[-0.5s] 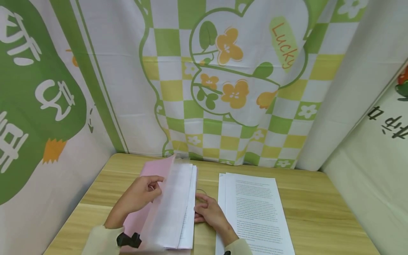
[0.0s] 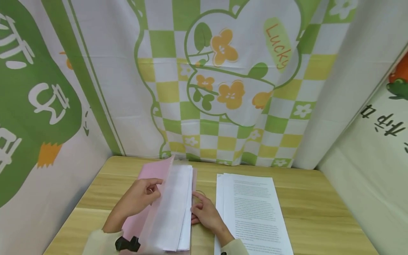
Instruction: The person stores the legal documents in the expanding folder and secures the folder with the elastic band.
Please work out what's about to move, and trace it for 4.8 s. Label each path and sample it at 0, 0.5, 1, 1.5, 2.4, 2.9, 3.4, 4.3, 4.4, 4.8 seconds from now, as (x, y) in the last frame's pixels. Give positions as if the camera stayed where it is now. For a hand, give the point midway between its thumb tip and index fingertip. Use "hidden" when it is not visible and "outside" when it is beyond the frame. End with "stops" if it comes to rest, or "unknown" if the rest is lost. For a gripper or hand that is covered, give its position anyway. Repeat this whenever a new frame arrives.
right hand: (194, 198) (194, 200) (193, 200) (193, 203) (224, 203) (266, 205) (278, 212) (280, 214) (280, 212) (281, 210)

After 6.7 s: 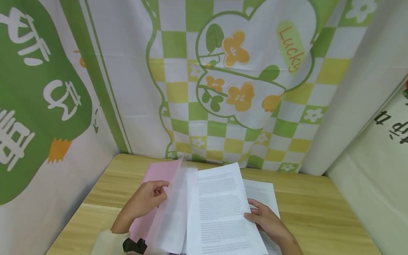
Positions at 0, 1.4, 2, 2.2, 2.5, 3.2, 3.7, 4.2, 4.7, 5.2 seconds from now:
white printed document: (222, 211) (213, 201) (206, 205) (201, 206) (197, 207) (190, 209) (189, 210) (186, 210) (181, 210) (179, 209)
right hand: (246, 205) (238, 194) (232, 201) (227, 203) (223, 205) (213, 208) (217, 207) (214, 206) (210, 203) (203, 200)

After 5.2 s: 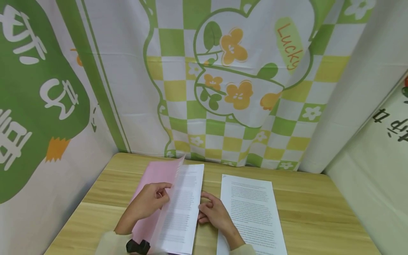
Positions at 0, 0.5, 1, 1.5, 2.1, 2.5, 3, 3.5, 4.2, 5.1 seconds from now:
right hand: (202, 199) (197, 198) (193, 199) (190, 199) (192, 200) (199, 201) (228, 203) (259, 209) (269, 217) (273, 210)

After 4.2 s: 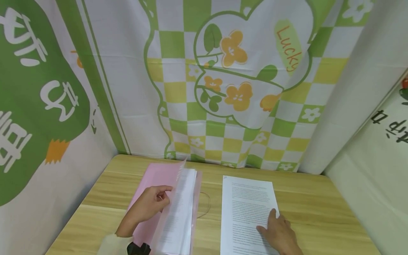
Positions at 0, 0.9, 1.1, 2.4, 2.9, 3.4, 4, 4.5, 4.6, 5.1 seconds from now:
white printed document: (251, 219) (252, 217) (254, 217) (250, 217) (250, 213) (244, 212) (233, 211) (224, 210) (223, 210) (215, 211)
right hand: (269, 218) (273, 211) (276, 211) (280, 217) (281, 215) (274, 214) (262, 210) (254, 207) (253, 206) (244, 206)

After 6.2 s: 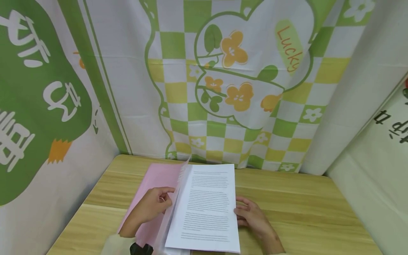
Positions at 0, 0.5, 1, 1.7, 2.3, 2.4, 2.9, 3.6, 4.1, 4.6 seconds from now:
white printed document: (207, 206) (200, 207) (196, 206) (193, 206) (193, 207) (193, 207) (189, 207) (187, 206) (183, 206) (183, 207)
right hand: (236, 203) (231, 203) (226, 202) (220, 202) (220, 202) (220, 202) (215, 203) (210, 201) (204, 200) (205, 197)

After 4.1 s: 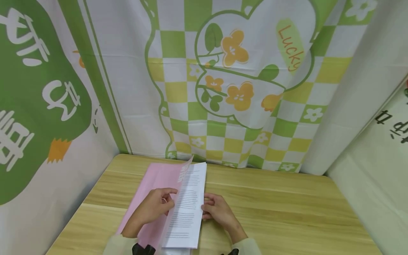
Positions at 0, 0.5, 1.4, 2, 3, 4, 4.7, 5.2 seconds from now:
white printed document: (183, 205) (183, 207) (181, 204) (182, 206) (176, 206) (178, 211) (185, 224) (185, 224)
left hand: (180, 196) (180, 196) (180, 196) (178, 195) (179, 196) (183, 199) (188, 202) (191, 208)
right hand: (204, 199) (205, 197) (201, 195) (203, 196) (190, 197) (192, 197) (209, 196) (214, 197)

